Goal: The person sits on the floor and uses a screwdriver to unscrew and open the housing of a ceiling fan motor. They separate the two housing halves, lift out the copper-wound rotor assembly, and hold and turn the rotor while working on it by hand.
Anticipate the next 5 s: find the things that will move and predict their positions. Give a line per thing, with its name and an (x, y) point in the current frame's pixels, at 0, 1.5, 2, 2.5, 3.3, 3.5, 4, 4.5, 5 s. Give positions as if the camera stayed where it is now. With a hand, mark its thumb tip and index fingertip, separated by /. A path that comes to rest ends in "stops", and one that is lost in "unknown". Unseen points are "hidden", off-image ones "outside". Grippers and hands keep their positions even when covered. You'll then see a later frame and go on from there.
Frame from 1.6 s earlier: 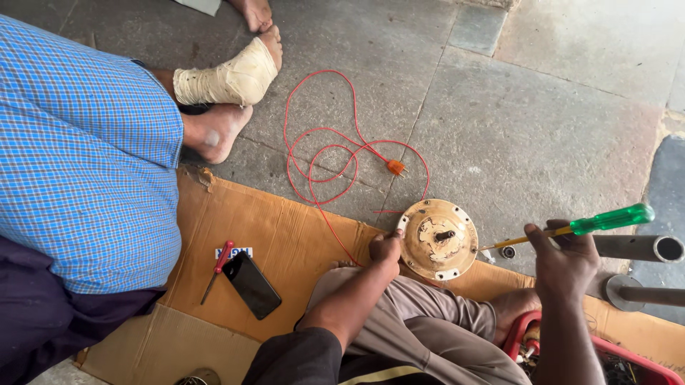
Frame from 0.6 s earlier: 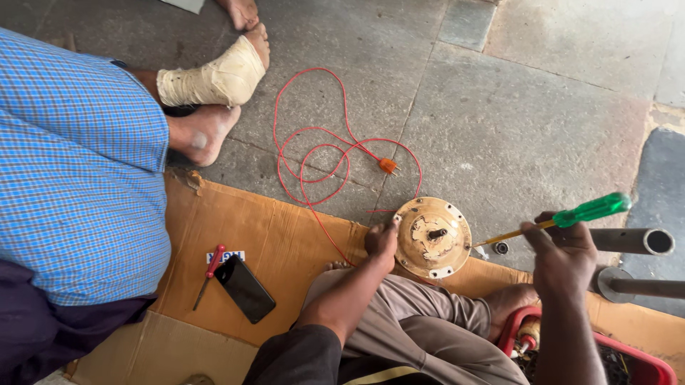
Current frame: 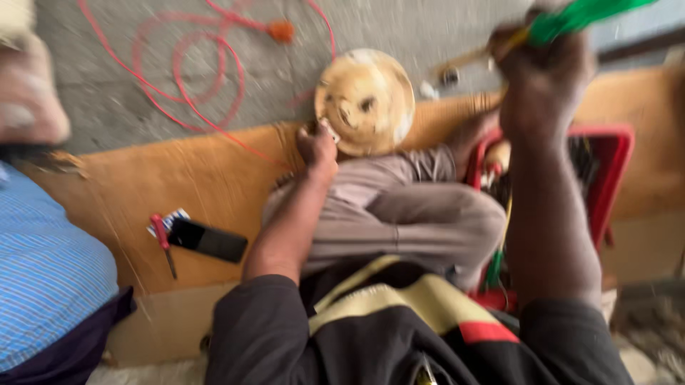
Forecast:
long screwdriver with green handle and yellow shaft: (530, 34) hidden hidden hidden (534, 77) (527, 77) (546, 84) (475, 97) hidden
round cream ceiling fan motor: (364, 103) (363, 78) (363, 80) (374, 77) (375, 97) (376, 98) (374, 101) (367, 97) (357, 106)
left hand: (325, 107)/(320, 111) (329, 93)/(323, 96) (328, 95)/(326, 97) (337, 96)/(336, 101) (340, 116)/(342, 114) (340, 118)/(342, 115) (327, 109)/(340, 118) (321, 106)/(333, 111) (315, 109)/(322, 113)

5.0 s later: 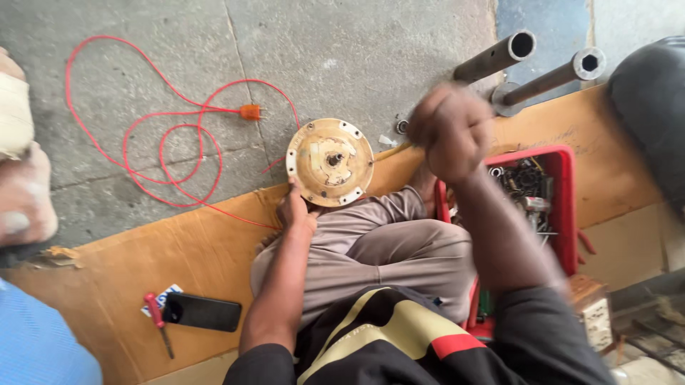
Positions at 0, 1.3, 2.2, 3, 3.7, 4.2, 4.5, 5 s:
long screwdriver with green handle and yellow shaft: hidden (409, 132) (415, 137) (416, 136) (401, 145) (397, 128) (392, 142) (405, 125)
left hand: (291, 172)/(299, 174) (80, 173)/(90, 191) (42, 151)/(36, 160) (71, 140)/(54, 138) (304, 180)/(300, 177) (293, 178)/(290, 174) (295, 178)/(285, 176) (301, 176)/(290, 171)
right hand: (437, 102)/(430, 129) (447, 88)/(440, 86) (459, 88)/(449, 100) (460, 89)/(452, 94) (429, 109)/(416, 108) (418, 75)/(407, 80) (395, 80)/(371, 93) (412, 116)/(395, 91)

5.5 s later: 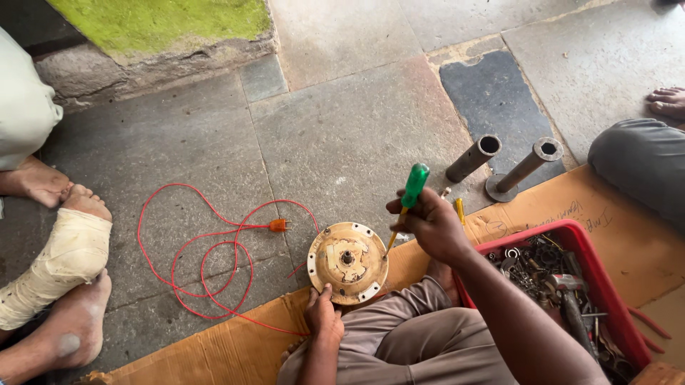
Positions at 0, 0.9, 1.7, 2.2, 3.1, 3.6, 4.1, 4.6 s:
long screwdriver with green handle and yellow shaft: (405, 211) (404, 217) (403, 224) (410, 216) (422, 226) (478, 211) (442, 237) (430, 235)
left hand: (327, 282)/(316, 279) (327, 283)/(316, 281) (329, 284)/(318, 277) (330, 291)/(322, 283) (308, 270)/(310, 268) (323, 280)/(324, 282) (324, 291)/(325, 288) (326, 291)/(324, 287)
right hand: (400, 217)/(401, 197) (394, 226)/(401, 210) (395, 231)/(395, 218) (408, 226)/(405, 207) (412, 237)/(412, 216) (481, 204)/(492, 170) (453, 236)/(480, 204) (441, 233)/(463, 201)

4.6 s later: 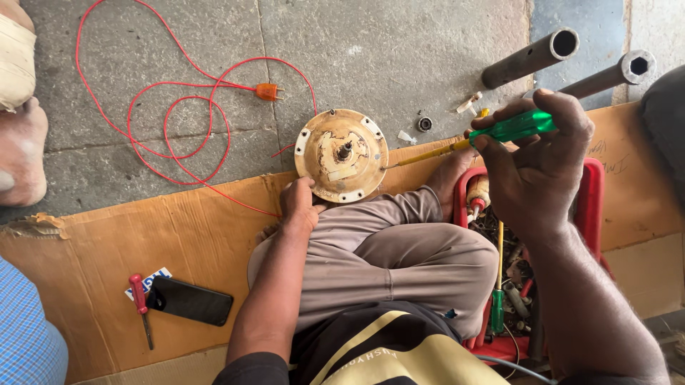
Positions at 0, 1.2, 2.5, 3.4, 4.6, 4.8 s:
long screwdriver with green handle and yellow shaft: (469, 141) (446, 141) (432, 150) (432, 146) (432, 147) (424, 158)
left hand: (311, 177)/(308, 173) (301, 169)/(309, 173) stops
right hand: (479, 141)/(537, 105) (527, 82)/(488, 116) (471, 111)/(465, 122) (468, 105)/(467, 116) (469, 110)/(468, 120) (453, 134)/(451, 132)

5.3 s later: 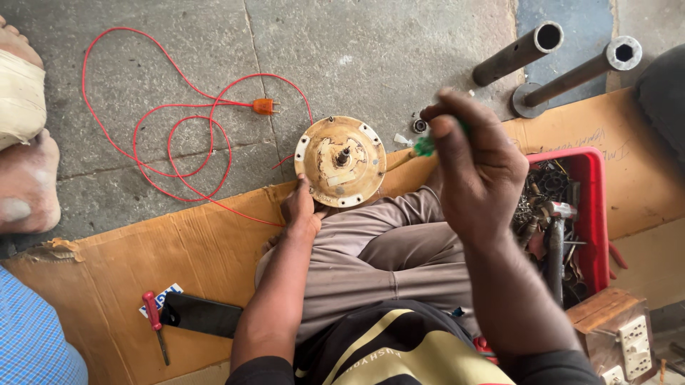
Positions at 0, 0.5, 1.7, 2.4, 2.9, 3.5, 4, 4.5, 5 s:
long screwdriver with green handle and yellow shaft: (417, 151) (396, 153) hidden (416, 137) (429, 132) (411, 143) (398, 141) (392, 144) (393, 145)
round cream ceiling fan motor: (340, 161) (342, 169) (334, 163) (335, 162) (332, 161) (330, 160) (331, 162) (326, 165) (325, 166)
left hand: (302, 174)/(308, 174) (302, 184)/(306, 188) (298, 175)/(301, 176) (311, 180)/(300, 175) (308, 177)/(299, 181) (293, 177)/(293, 182) (361, 180)/(353, 170) (370, 179)/(362, 167) (370, 180)/(363, 178)
right hand: (442, 129)/(442, 115) (433, 120)/(427, 153) (396, 105)/(379, 113) (410, 99)/(422, 98) (423, 126)/(439, 94) (396, 149)/(408, 134) (387, 152)/(398, 142) (386, 161)/(391, 153) (387, 160)/(388, 146)

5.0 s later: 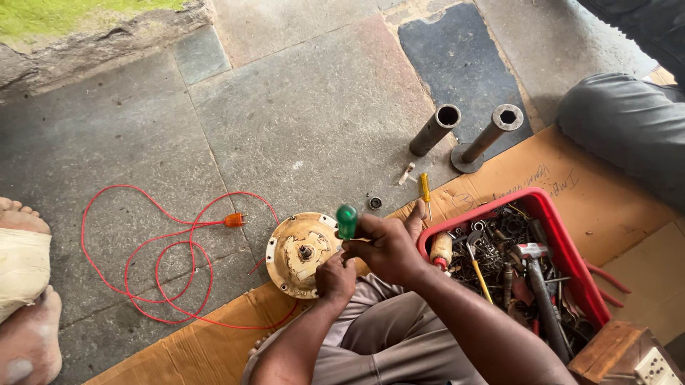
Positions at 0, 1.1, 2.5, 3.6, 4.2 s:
long screwdriver with green handle and yellow shaft: (346, 231) (347, 226) (353, 232) (461, 205) (389, 251)
left hand: (352, 258)/(346, 257) (351, 258)/(343, 249) (351, 259)/(344, 247) (346, 250)/(345, 255) (293, 227)/(284, 220)
right hand: (343, 245)/(342, 233) (341, 245)/(342, 229) (347, 245)/(345, 227) (440, 218)/(442, 204) (392, 249)/(383, 234)

